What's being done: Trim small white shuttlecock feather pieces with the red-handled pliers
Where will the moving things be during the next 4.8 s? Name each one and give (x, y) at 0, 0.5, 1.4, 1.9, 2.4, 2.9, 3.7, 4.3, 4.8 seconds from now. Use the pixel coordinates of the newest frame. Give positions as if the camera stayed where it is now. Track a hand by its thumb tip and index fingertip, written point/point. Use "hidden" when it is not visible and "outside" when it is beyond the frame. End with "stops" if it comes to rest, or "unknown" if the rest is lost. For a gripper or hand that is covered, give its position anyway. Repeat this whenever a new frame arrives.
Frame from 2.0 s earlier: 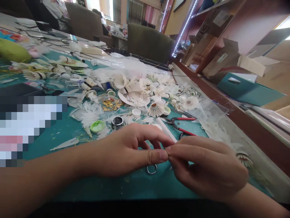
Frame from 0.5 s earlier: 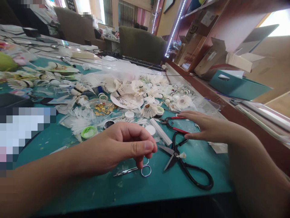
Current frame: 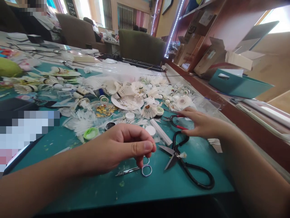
red-handled pliers: (175, 121) (171, 140) (169, 144) (168, 145) (168, 146) (167, 148) (168, 146) (168, 141) (166, 142)
left hand: (161, 148)/(153, 155) (159, 148)/(151, 157) (158, 155)/(147, 163) (158, 153)/(146, 164) (157, 157)/(146, 167) (167, 161)/(145, 169) (164, 167)/(145, 169) (153, 151)/(149, 152) (149, 153)/(145, 153)
right hand: (182, 130)/(175, 115) (181, 137)/(164, 124) (178, 139)/(161, 132) (176, 138)/(162, 133) (174, 140)/(166, 138) (174, 142)/(164, 139) (174, 140)/(166, 138) (173, 135)/(170, 134) (173, 137)/(166, 134)

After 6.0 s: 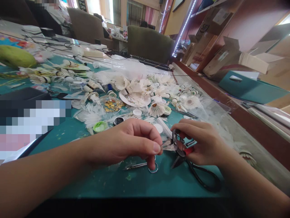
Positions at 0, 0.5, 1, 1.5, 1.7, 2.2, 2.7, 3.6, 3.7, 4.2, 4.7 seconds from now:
red-handled pliers: (179, 143) (179, 143) (180, 144) (181, 146) (181, 145) (183, 144) (183, 142) (180, 133) (180, 132) (179, 134) (179, 134)
left hand: (163, 154)/(157, 153) (164, 154)/(157, 154) (166, 155)/(158, 156) (168, 158)/(159, 159) (168, 158)/(160, 158) (165, 154)/(168, 152) (167, 153)/(168, 154) (164, 138)/(162, 142) (163, 137)/(161, 143) (158, 137)/(152, 149) (160, 136)/(166, 137)
right hand: (179, 139)/(171, 135) (179, 139)/(172, 136) (179, 140)/(172, 136) (180, 141)/(173, 138) (181, 140)/(174, 138) (181, 141)/(177, 139) (180, 140)/(178, 138) (181, 131)/(179, 125) (181, 131)/(179, 125) (183, 133)/(177, 127) (182, 132)/(178, 129)

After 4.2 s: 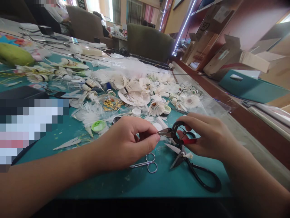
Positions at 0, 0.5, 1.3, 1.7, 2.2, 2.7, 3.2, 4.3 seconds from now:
red-handled pliers: (179, 133) (179, 133) (179, 133) (179, 135) (177, 137) (177, 143) (177, 143) (180, 139)
left hand: (157, 136)/(152, 149) (159, 136)/(166, 136) (158, 133)/(159, 136) (155, 137)/(154, 146) (154, 141)/(153, 149) (150, 154)/(148, 162) (151, 154)/(149, 161) (160, 146)/(158, 154)
right hand: (183, 132)/(177, 126) (182, 132)/(178, 128) (183, 132)/(177, 127) (182, 134)/(176, 129) (183, 136)/(175, 130) (186, 141)/(174, 137) (187, 140)/(174, 136) (185, 135)/(176, 131)

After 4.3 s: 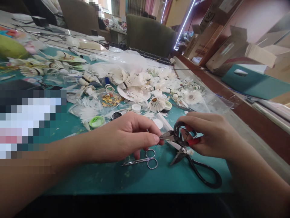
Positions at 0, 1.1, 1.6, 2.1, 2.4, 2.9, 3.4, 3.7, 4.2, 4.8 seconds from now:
red-handled pliers: (180, 135) (180, 140) (181, 139) (189, 124) (189, 120) (190, 116) (190, 115) (188, 117) (188, 117) (178, 125)
left hand: (161, 143)/(158, 151) (159, 146)/(154, 158) (158, 146)/(154, 156) (153, 157)/(149, 169) (151, 160)/(145, 167) (154, 139)/(154, 144) (143, 131)/(138, 142) (145, 136)/(137, 142) (141, 134)/(139, 140) (155, 117)/(148, 125)
right hand: (186, 131)/(176, 127) (186, 140)/(174, 138) (187, 136)/(175, 132) (190, 122)/(182, 117) (189, 120)/(183, 113) (191, 118)/(184, 110) (190, 117)/(185, 110) (188, 118)/(184, 110) (188, 118)/(183, 111) (183, 122)/(177, 117)

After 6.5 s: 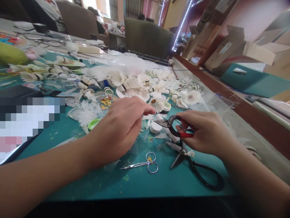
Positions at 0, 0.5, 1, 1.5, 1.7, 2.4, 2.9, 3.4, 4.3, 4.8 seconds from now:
red-handled pliers: (175, 127) (175, 128) (177, 128) (179, 132) (180, 129) (180, 127) (180, 127) (180, 127) (184, 124) (183, 125)
left hand: (141, 116)/(154, 116) (149, 124)/(151, 127) (149, 125)/(161, 123) (150, 127)/(159, 128) (154, 127)/(157, 125) (155, 127)/(159, 129) (157, 128)/(159, 130) (158, 129)/(159, 131) (148, 159)/(150, 166) (150, 162)/(145, 169)
right hand: (182, 127)/(175, 124) (181, 127)/(173, 123) (177, 130)/(171, 126) (175, 136)/(171, 132) (178, 130)/(174, 126) (183, 121)/(179, 115) (183, 123)/(180, 116) (184, 123)/(179, 116) stops

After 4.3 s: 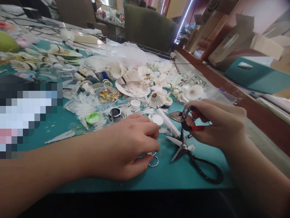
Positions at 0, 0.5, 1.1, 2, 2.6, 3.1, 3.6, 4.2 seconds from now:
red-handled pliers: (187, 119) (185, 119) (180, 125) (179, 126) (177, 129) stops
left hand: (148, 153)/(150, 159) (150, 156)/(145, 162) (154, 115)/(150, 126) (154, 122)/(152, 131) (151, 124)/(147, 133) (151, 125)/(146, 133) (151, 126)/(146, 134) (151, 128)/(142, 135)
right hand: (189, 116)/(183, 111) (187, 117)/(182, 112) (184, 119)/(179, 115) (181, 121)/(177, 116) (182, 124)/(173, 120) stops

